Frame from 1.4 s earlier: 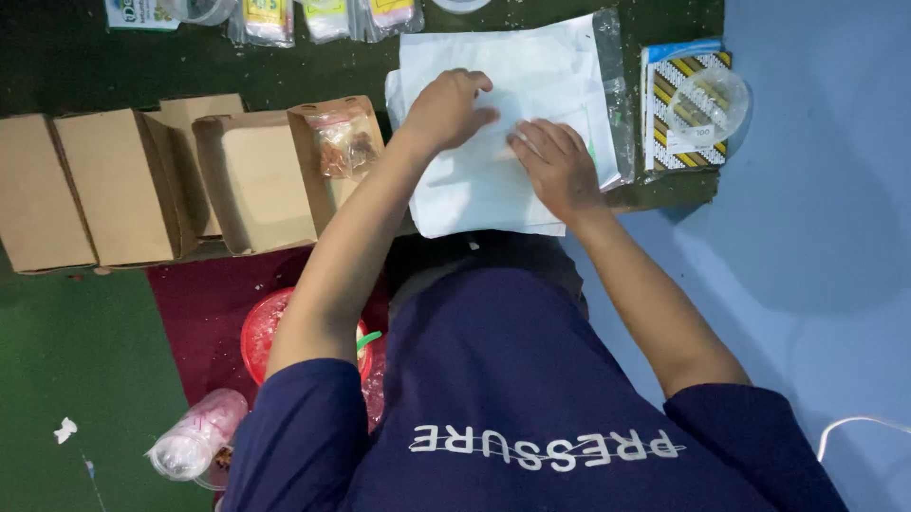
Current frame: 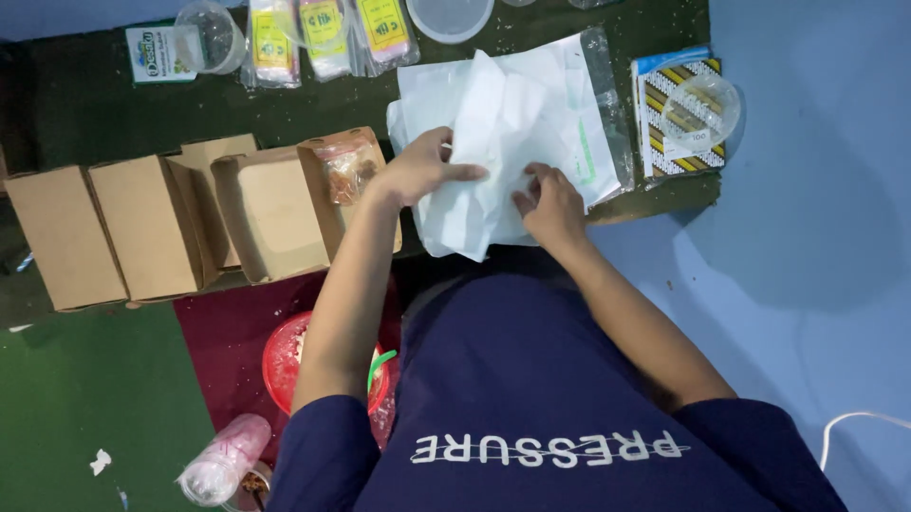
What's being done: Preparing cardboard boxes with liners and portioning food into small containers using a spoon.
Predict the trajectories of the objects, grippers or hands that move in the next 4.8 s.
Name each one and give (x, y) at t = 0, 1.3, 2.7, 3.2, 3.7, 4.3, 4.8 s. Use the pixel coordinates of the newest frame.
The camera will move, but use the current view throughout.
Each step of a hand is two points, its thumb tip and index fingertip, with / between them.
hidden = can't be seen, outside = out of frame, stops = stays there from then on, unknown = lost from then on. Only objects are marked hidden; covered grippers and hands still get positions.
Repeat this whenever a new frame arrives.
white paper food wrap: (487, 154) (463, 140) (497, 135) (477, 203) (474, 203) (482, 134) (481, 110)
left hand: (482, 170)/(468, 148) (512, 190)/(450, 144) (494, 258)/(477, 240) (475, 121)/(460, 125) (469, 109)/(442, 83) (497, 179)/(468, 160) (513, 218)/(473, 209)
right hand: (515, 194)/(529, 173) (455, 179)/(489, 136) (492, 155)/(501, 136) (469, 222)/(473, 201) (475, 227)/(480, 205) (475, 147)/(487, 135) (475, 133)/(484, 115)

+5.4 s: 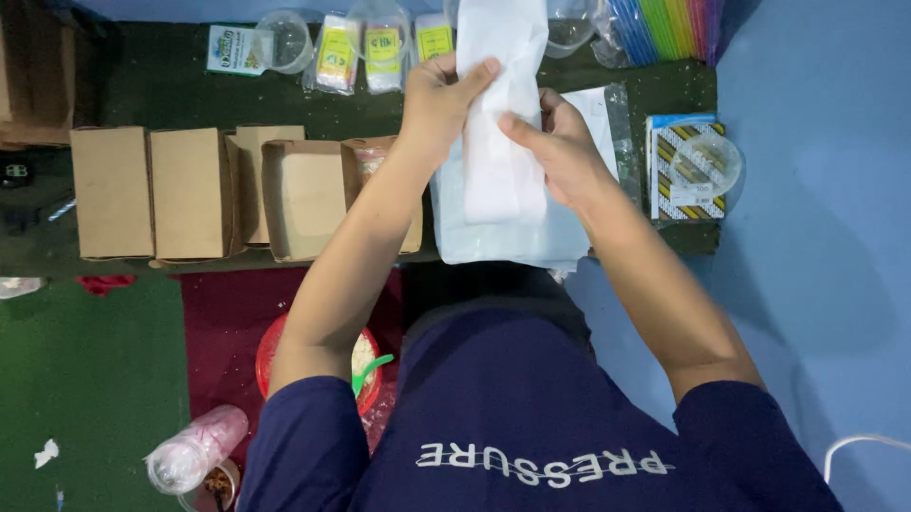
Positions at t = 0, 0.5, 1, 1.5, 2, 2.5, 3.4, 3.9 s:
white paper food wrap: (503, 114) (496, 127) (492, 126) (485, 152) (508, 106) (483, 117) (468, 157) (476, 173)
left hand: (495, 63)/(496, 64) (492, 68)/(483, 83) (486, 87)/(482, 86) (453, 42)/(438, 19) (517, 177)/(495, 184) (483, 120)/(471, 115) (450, 79)/(434, 70) (476, 115)/(479, 101)
right hand: (504, 119)/(511, 95) (498, 129)/(502, 108) (494, 143)/(496, 120) (492, 167)/(490, 144) (513, 114)/(520, 97) (484, 149)/(498, 113) (480, 178)/(488, 140) (484, 180)/(493, 134)

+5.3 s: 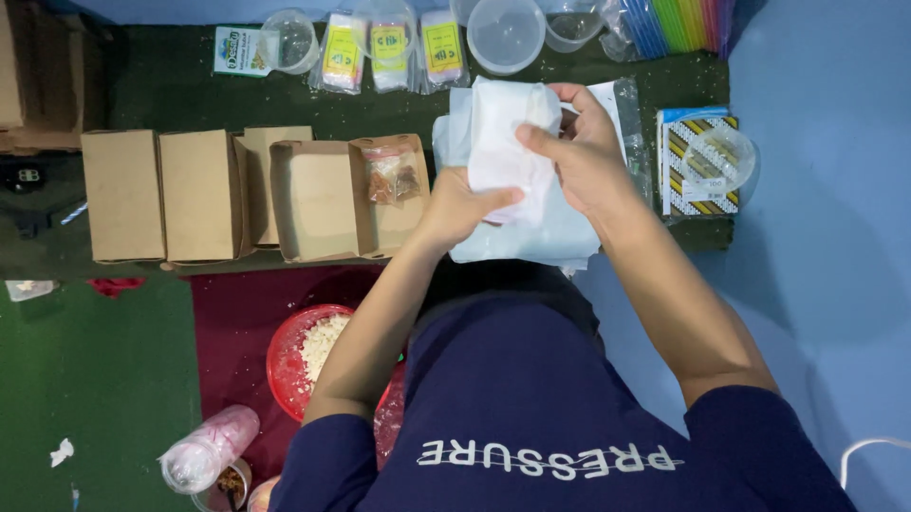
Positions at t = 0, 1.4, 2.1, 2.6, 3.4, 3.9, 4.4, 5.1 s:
white paper food wrap: (512, 149) (501, 142) (468, 173) (401, 212) (393, 210) (500, 197) stops
brown cardboard lunch box: (350, 198) (350, 198) (350, 198) (350, 198) (354, 187) (465, 170) stops
small clear bag of brown food: (391, 174) (391, 174) (391, 174) (391, 174) (384, 159) (495, 143) stops
left hand: (521, 194)/(515, 186) (503, 151)/(498, 150) (467, 180)/(435, 133) (399, 204)/(372, 182) (270, 216)/(264, 187) (399, 190)/(376, 155) (495, 161)/(499, 148) (499, 221)/(497, 189)
right hand: (519, 132)/(542, 93) (504, 151)/(513, 113) (479, 193)/(485, 145) (441, 214)/(442, 183) (433, 211)/(429, 209) (546, 192)/(543, 170) (522, 166)/(513, 151) (508, 200)/(508, 174)

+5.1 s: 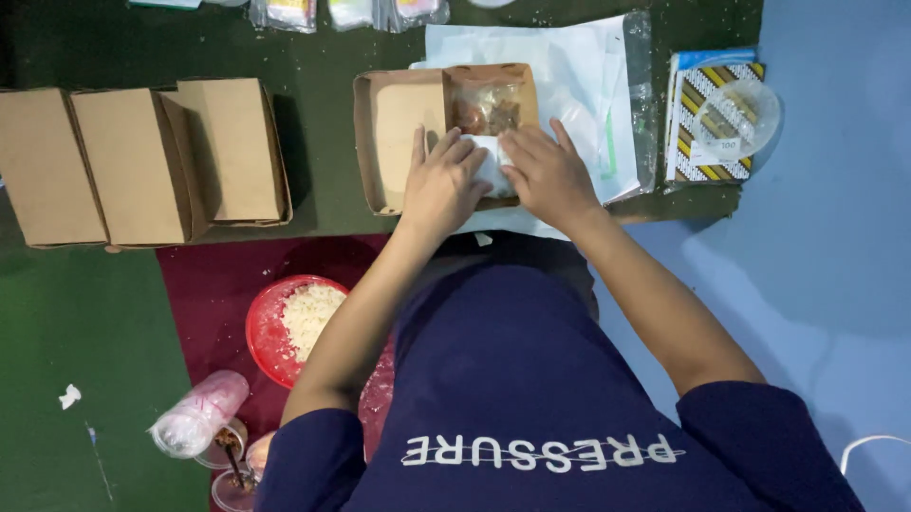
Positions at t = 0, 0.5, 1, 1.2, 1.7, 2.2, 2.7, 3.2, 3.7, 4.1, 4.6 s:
brown cardboard lunch box: (448, 138) (447, 137) (490, 124) (490, 127) (488, 130) (436, 132) (248, 152) (221, 164) stops
stack of white paper sheets: (544, 121) (544, 121) (544, 121) (544, 121) (544, 121) (544, 121) (544, 121) (544, 121) (518, 135) stops
left hand: (488, 191)/(485, 155) (378, 196)/(357, 180) (520, 208)/(528, 187) (527, 203)/(540, 180) (518, 189)/(487, 136) (489, 204)/(420, 131) (311, 203)/(225, 140) (416, 169)/(402, 144) (449, 164)/(450, 163) (445, 120)/(426, 111) (437, 120)/(414, 94)
right hand: (497, 169)/(498, 138) (528, 167)/(539, 134) (536, 163)/(536, 140) (540, 160)/(540, 141) (517, 156)/(522, 141) (472, 166)/(472, 149) (407, 204)/(398, 172) (520, 163)/(575, 100) (563, 131)/(563, 129) (566, 98)/(576, 89) (580, 99)/(594, 74)

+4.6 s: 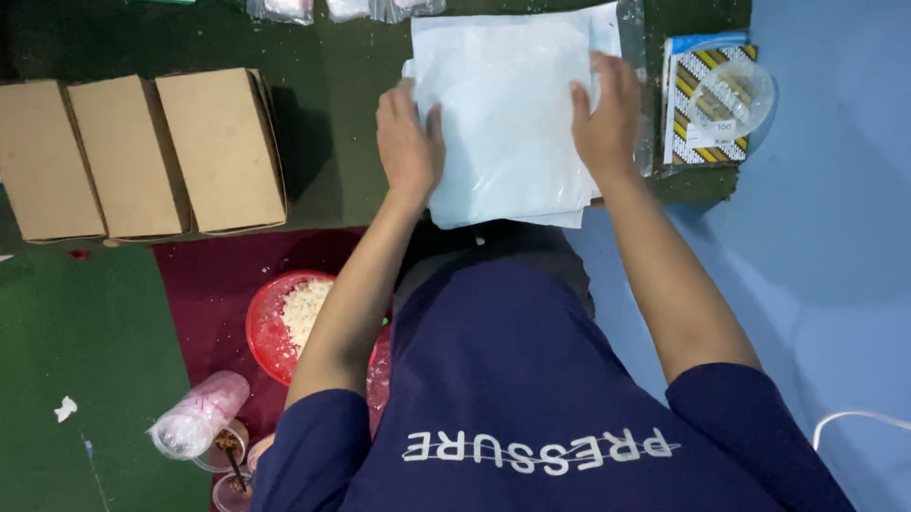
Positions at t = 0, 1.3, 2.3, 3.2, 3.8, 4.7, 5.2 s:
stack of white paper sheets: (510, 119) (484, 105) stops
small clear plastic cup: (732, 100) (335, 228) (360, 413) (403, 454) outside (300, 470) (306, 489)
left hand: (435, 107)/(412, 82) (375, 266)/(272, 230) (402, 399)/(330, 415) (431, 426)/(382, 474) (351, 481)/outside (339, 459)/(271, 504) (334, 483)/outside
right hand: (576, 82)/(590, 56) (367, 227)/(391, 246) (380, 396)/(415, 377) (378, 417)/(362, 431) (326, 466)/(283, 501) (320, 441)/(272, 463) (325, 469)/(279, 477)

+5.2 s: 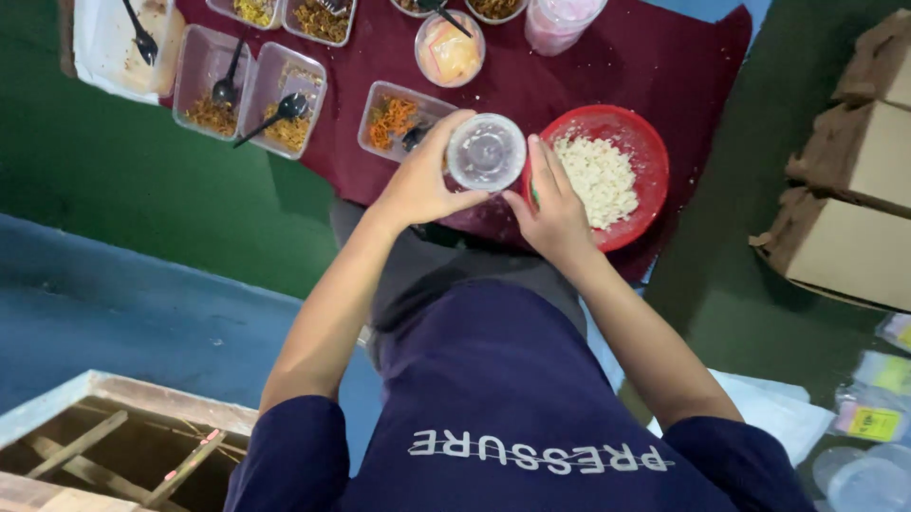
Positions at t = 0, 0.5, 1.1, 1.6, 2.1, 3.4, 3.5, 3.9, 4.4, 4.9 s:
small clear plastic cup: (485, 152) (405, 197) (407, 182) (400, 183) (400, 183) (400, 183) (400, 183) (400, 183) (402, 176) (390, 139)
clear rectangular tub of orange food: (406, 124) (406, 124) (406, 124) (406, 124) (381, 119) outside outside outside stops
green plastic rice spoon: (556, 213) (556, 213) (556, 213) (556, 213) (526, 229) (505, 210) (505, 210) (505, 210) (505, 210) (492, 200)
left hand: (491, 199)/(476, 113) (388, 221)/(401, 162) (392, 216)/(390, 153) (361, 149)/(363, 133) (338, 134)/(335, 149) outside outside (237, 15)/(225, 17) (386, 220)/(384, 152) (392, 178)/(377, 122)
right hand: (503, 188)/(530, 142) (431, 172)/(440, 160) (457, 195)/(461, 193) (515, 204)/(524, 190) (508, 199)/(509, 205) (281, 32)/outside (285, 34)/outside (350, 84)/(340, 81) (452, 198)/(470, 192) (464, 208)/(494, 198)

